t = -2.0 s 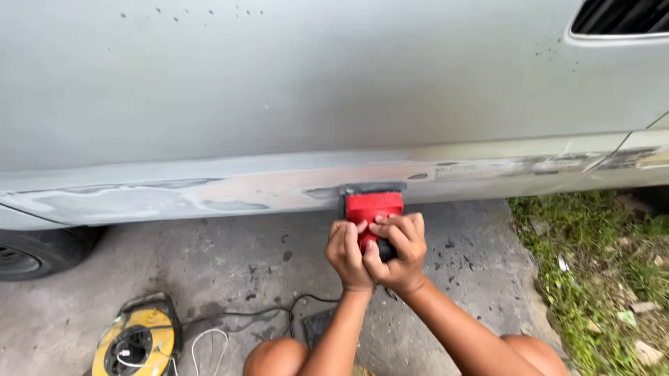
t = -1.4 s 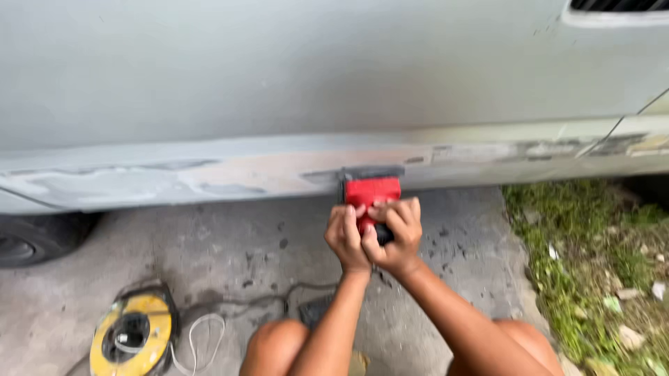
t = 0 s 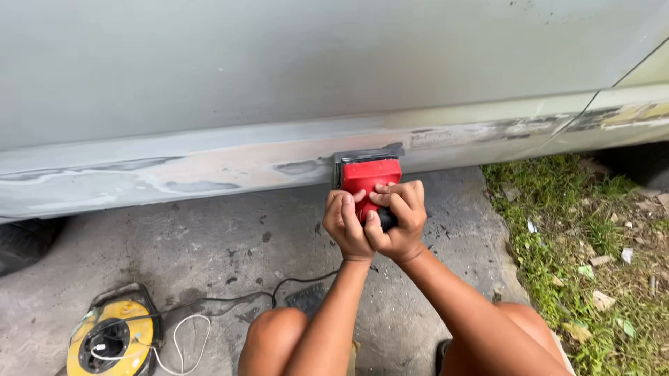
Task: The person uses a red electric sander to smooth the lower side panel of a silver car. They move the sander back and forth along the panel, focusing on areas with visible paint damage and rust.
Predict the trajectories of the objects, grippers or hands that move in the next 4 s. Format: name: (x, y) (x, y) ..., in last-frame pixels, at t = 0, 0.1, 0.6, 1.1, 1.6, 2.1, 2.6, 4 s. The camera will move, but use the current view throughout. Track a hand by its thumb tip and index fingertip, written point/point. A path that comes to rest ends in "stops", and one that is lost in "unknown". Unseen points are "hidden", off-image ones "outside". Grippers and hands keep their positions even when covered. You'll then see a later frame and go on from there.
red electric sander: (371, 179) (370, 183) (366, 186) (364, 184) (351, 189) (339, 187) (329, 187) (338, 189)
left hand: (365, 212)/(360, 198) (364, 216)/(360, 202) (362, 215)/(358, 202) (358, 214)/(352, 199) (342, 220)/(328, 202) (335, 216)/(330, 203) (322, 212)/(318, 203) (318, 207)/(335, 200)
right hand: (368, 213)/(370, 200) (368, 215)/(369, 204) (364, 216)/(366, 206) (361, 216)/(363, 205) (347, 221)/(350, 211) (334, 220)/(336, 208) (323, 218)/(326, 208) (336, 217)/(340, 209)

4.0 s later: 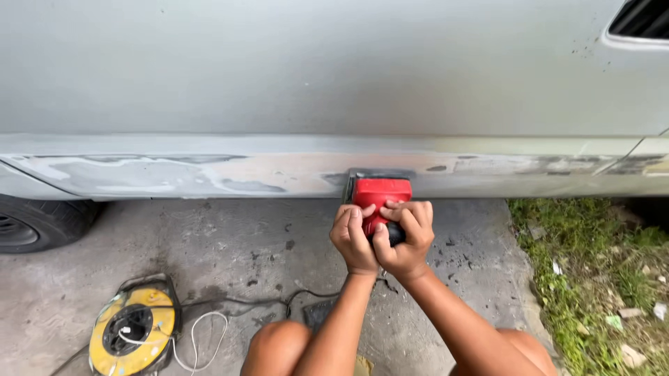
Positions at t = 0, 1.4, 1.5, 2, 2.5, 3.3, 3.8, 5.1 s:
red electric sander: (380, 197) (376, 194) (378, 193) (378, 196) (376, 195) (376, 197) (379, 192) (339, 188)
left hand: (359, 212)/(375, 208) (356, 209)/(368, 209) (349, 207)/(369, 211) (355, 211)/(372, 213) (353, 209)/(370, 211) (358, 215)/(370, 215) (362, 213)/(368, 217) (308, 217)/(316, 221)
right hand: (377, 224)/(381, 217) (372, 220)/(374, 214) (376, 218)/(376, 212) (376, 222)/(377, 216) (371, 221)/(374, 216) (373, 222)/(374, 217) (374, 221)/(377, 216) (326, 222)/(331, 210)

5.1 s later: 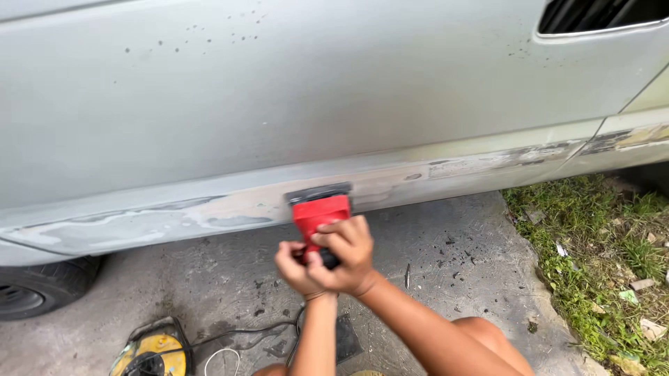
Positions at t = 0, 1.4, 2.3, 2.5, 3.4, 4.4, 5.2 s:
red electric sander: (321, 216) (298, 226) (316, 224) stops
left hand: (297, 248)/(305, 250) (291, 267)/(287, 254) (296, 244)/(308, 258) (298, 240)/(309, 251) (294, 237)/(308, 253) (294, 238)/(306, 255) (294, 240)/(304, 257)
right hand: (309, 255)/(312, 242) (270, 266)/(277, 258) (300, 253)/(303, 253) (304, 250)/(307, 250) stops

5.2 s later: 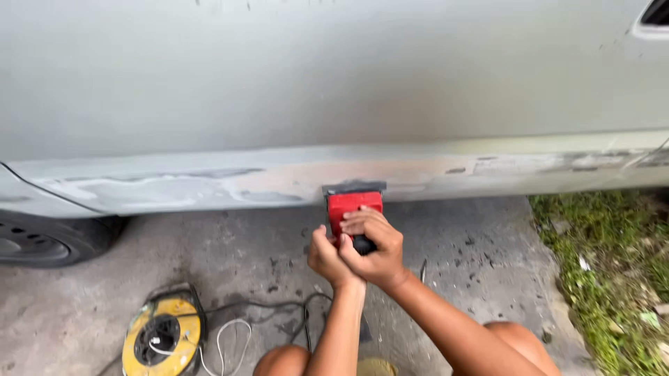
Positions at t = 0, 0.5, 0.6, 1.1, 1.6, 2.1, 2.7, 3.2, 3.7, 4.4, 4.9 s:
red electric sander: (355, 209) (356, 206) (357, 202) (349, 209) (344, 207) (347, 204) (349, 199) (352, 205) (352, 209) (413, 203) (305, 206)
left hand: (327, 224)/(336, 242) (331, 229)/(342, 241) (328, 218)/(343, 238) (323, 225)/(335, 242) (318, 224)/(334, 240) (321, 221)/(334, 238) (319, 217)/(332, 236) (323, 220)/(337, 239) (324, 224)/(338, 244) (393, 219)/(405, 236) (254, 233)/(278, 243)
right hand: (342, 234)/(344, 235) (341, 236)/(344, 237) (345, 230)/(346, 231) (337, 235)/(338, 235) (335, 233)/(336, 233) (338, 229)/(339, 231) (339, 225)/(341, 228) (344, 227)/(345, 229) (344, 231)/(345, 233) (424, 236)/(413, 226) (288, 244)/(286, 236)

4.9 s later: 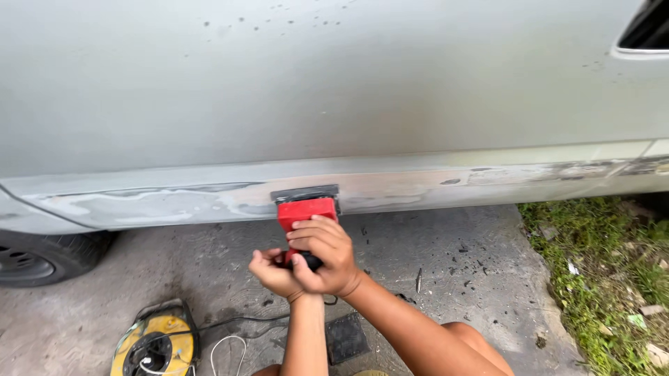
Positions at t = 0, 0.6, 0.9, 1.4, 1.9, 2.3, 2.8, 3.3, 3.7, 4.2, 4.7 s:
red electric sander: (307, 217) (463, 203) (480, 206) (335, 222) (299, 226) (372, 218) (470, 218) (496, 212) (497, 211) (543, 210) (503, 213)
left hand: (255, 245)/(280, 255) (430, 226)/(451, 232) (456, 220)/(470, 235) (292, 249)/(314, 254) (247, 258)/(274, 264) (325, 245)/(346, 254) (474, 258)/(450, 251) (461, 233)/(474, 252) (460, 223)/(458, 229) (583, 213)/(527, 234) (530, 221)/(485, 233)
right hand: (293, 256)/(290, 248) (484, 237)/(463, 225) (504, 240)/(487, 220) (329, 264)/(320, 250) (284, 267)/(279, 257) (376, 262)/(364, 244) (493, 257)/(479, 231) (519, 250)/(506, 223) (528, 246)/(513, 222) (548, 240)/(549, 220) (525, 238)/(529, 225)

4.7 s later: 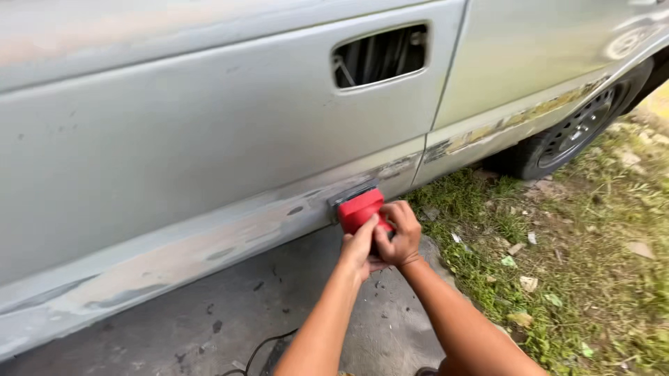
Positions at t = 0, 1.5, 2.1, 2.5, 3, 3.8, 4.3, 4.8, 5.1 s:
red electric sander: (361, 210) (371, 207) (432, 178) (394, 198) (418, 192) (387, 197) (435, 167) (348, 201) (404, 177)
left hand: (381, 209)/(363, 229) (389, 225)/(390, 225) (453, 207)/(439, 206) (430, 242)/(404, 220) (458, 227)/(430, 208) (416, 240)/(392, 225) (480, 202)/(446, 191) (404, 228)/(344, 229) (464, 199)/(411, 202)
right hand: (375, 226)/(378, 213) (389, 217)/(390, 227) (472, 187)/(452, 190) (417, 209)/(414, 219) (444, 199)/(439, 210) (402, 203)/(406, 214) (468, 165)/(464, 183) (359, 208)/(370, 215) (427, 179)/(429, 184)

